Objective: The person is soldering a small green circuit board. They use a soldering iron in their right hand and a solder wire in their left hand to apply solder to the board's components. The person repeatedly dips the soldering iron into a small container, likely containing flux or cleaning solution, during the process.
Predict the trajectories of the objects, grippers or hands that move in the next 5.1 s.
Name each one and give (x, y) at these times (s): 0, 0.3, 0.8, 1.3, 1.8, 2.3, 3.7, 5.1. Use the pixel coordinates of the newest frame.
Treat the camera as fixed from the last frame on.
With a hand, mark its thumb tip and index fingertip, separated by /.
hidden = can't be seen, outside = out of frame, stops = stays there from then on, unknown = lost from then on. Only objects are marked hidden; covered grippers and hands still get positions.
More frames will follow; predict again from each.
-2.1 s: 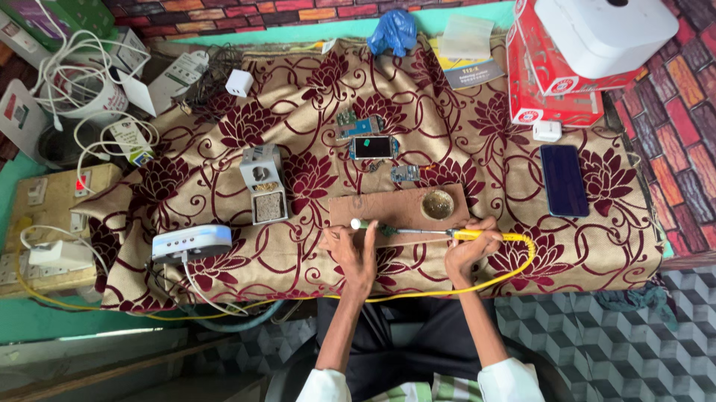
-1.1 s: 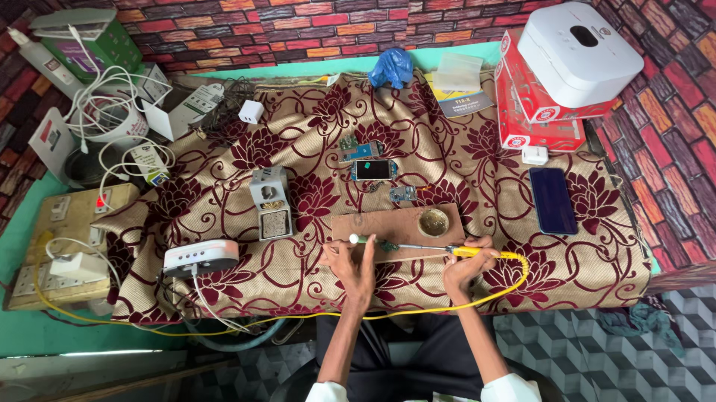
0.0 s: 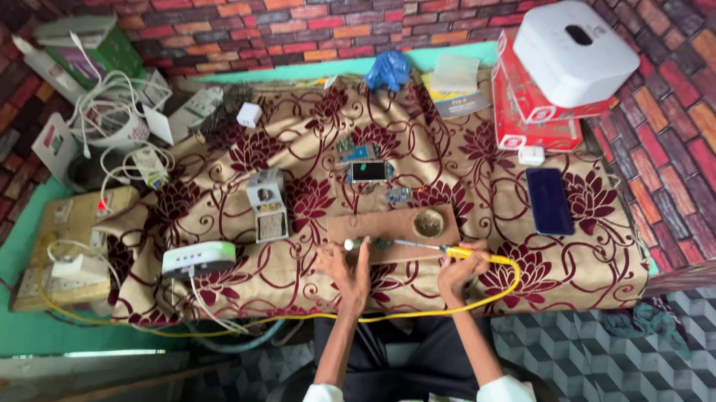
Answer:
yellow soldering iron: (451, 250) (448, 254) (456, 252) (472, 272) (477, 248) (462, 243) (482, 258) (479, 264)
green screwdriver with white cap: (356, 245) (359, 249) (355, 247) (353, 241) (341, 248) (358, 252) (358, 242) (374, 252)
left hand: (366, 244)/(351, 250) (369, 246)/(354, 251) (365, 245)/(351, 253) (361, 246)/(357, 240) (351, 248)/(341, 248) (369, 251)/(360, 258) (358, 246)/(361, 237) (374, 255)/(381, 249)
right hand: (486, 250)/(470, 250) (479, 254)/(466, 252) (501, 258)/(470, 252) (494, 286)/(486, 270) (488, 255)/(486, 245) (469, 246)/(465, 240) (526, 268)/(498, 261) (521, 267)/(493, 267)

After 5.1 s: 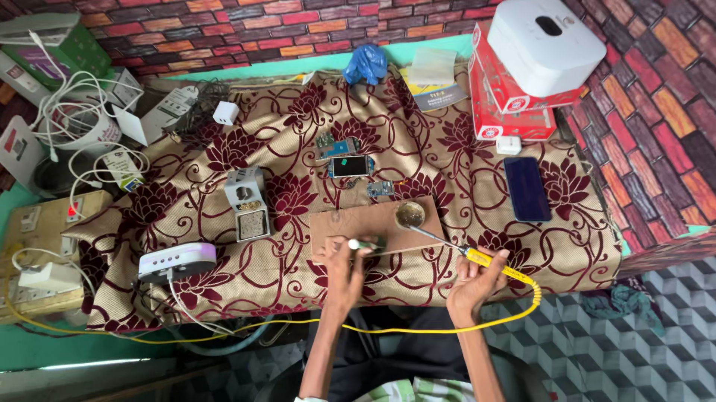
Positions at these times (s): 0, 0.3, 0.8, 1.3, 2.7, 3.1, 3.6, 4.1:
yellow soldering iron: (468, 252) (467, 252) (462, 251) (465, 253) (436, 235) (430, 237) (441, 242) (440, 243)
green screwdriver with white cap: (362, 246) (337, 238) (320, 235) (345, 227) stops
small green circuit board: (378, 248) (374, 240) (374, 240) (361, 241) (369, 242) stops
left hand: (363, 248)/(369, 242) (339, 240)/(345, 235) (322, 236)/(326, 229) (343, 234)/(350, 229) (334, 236)/(340, 233) (333, 234)/(344, 233) stops
right hand: (508, 254)/(481, 255) (509, 253)/(482, 255) (501, 249)/(475, 256) (505, 252)/(478, 256) (444, 248)/(449, 235) (452, 247)/(443, 237) (468, 241)/(452, 241) (468, 243)/(451, 241)

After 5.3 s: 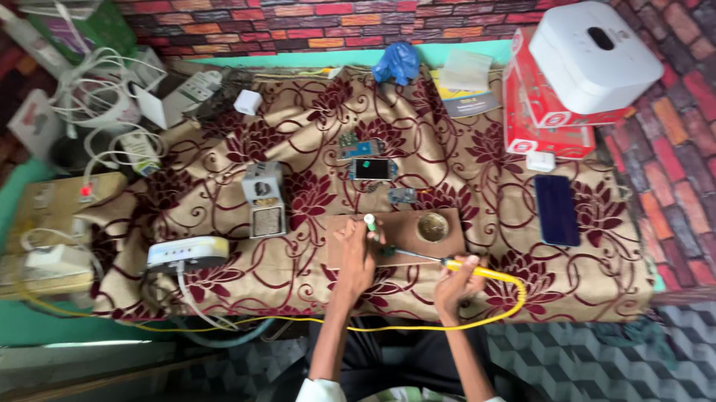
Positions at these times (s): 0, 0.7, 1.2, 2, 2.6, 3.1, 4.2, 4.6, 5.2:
yellow soldering iron: (449, 264) (442, 244) (431, 228) (438, 246) (499, 249) (481, 238) (487, 255) (492, 259) (509, 270)
green screwdriver with white cap: (371, 226) (371, 224) (372, 224) (371, 226) (369, 222) (371, 225) (392, 226) (363, 213) (367, 218)
left hand: (370, 246)/(379, 228) (370, 244)/(379, 229) (372, 245)/(377, 232) (369, 241)/(377, 230) (366, 237)/(375, 231) (366, 223)/(378, 220) (383, 241)/(396, 229) (354, 228)/(361, 219) (365, 229)/(368, 223)
right hand: (476, 257)/(462, 260) (438, 231)/(439, 248) (419, 218)/(427, 234) (431, 240)/(439, 249) (519, 251)/(506, 257) (491, 241)/(487, 238) (506, 261)/(498, 261) (509, 267)/(503, 266) (540, 282)/(514, 271)

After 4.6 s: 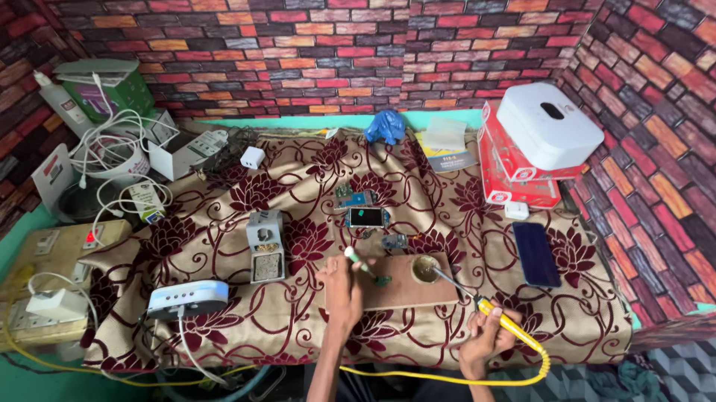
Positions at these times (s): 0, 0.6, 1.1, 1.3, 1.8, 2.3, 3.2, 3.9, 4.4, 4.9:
yellow soldering iron: (481, 303) (497, 313) (497, 311) (495, 316) (478, 314) (457, 312) (459, 312) (454, 301) (453, 301) (450, 298)
green screwdriver with white cap: (359, 261) (363, 266) (364, 269) (367, 270) (369, 278) stops
left hand: (352, 276)/(358, 267) (362, 277)/(364, 270) (360, 286)/(365, 275) (365, 281)/(371, 273) (365, 290)/(365, 279) (367, 281)/(371, 282) (369, 282)/(375, 277) (369, 288)/(376, 285) stops
right hand: (497, 310)/(491, 309) (526, 322)/(502, 313) (524, 319)/(507, 312) (522, 323)/(503, 315) (502, 320)/(486, 314) (478, 308)/(465, 312) (482, 305)/(467, 309) (476, 295)/(466, 300) (472, 294)/(465, 300) (463, 290)/(461, 295)

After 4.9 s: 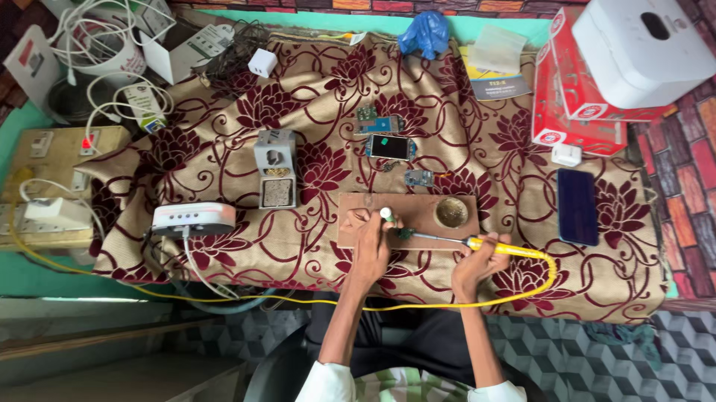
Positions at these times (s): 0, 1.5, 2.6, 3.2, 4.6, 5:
yellow soldering iron: (471, 242) (456, 239) (494, 234) (550, 313) (463, 250) (472, 235)
right hand: (488, 236)/(484, 241) (463, 233)/(466, 243) (505, 237)/(499, 241) (565, 334)/(572, 323) (492, 250)/(502, 245) (492, 226)/(490, 231)

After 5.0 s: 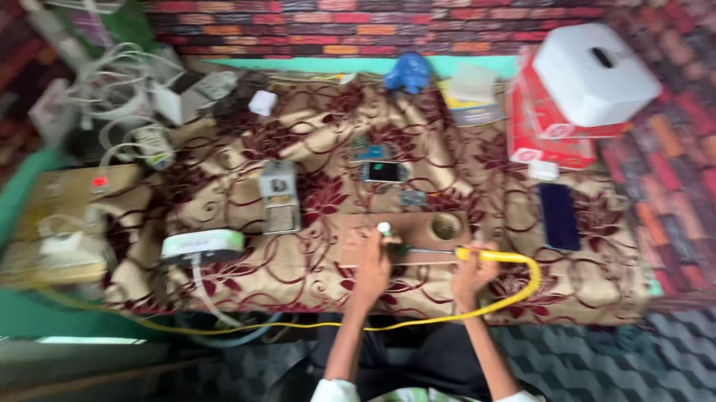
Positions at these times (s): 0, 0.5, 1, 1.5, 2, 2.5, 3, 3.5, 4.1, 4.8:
yellow soldering iron: (460, 254) (440, 247) (443, 245) (447, 245) (437, 246) (488, 260) (476, 250) (478, 246) (486, 269) (460, 266)
right hand: (477, 244)/(476, 249) (439, 238)/(446, 250) (442, 235)/(450, 250) (447, 233)/(452, 248) (432, 236)/(442, 250) (497, 263)/(499, 262) (484, 250)/(483, 251) (488, 249)/(484, 249) (512, 268)/(492, 272) (480, 259)/(468, 267)

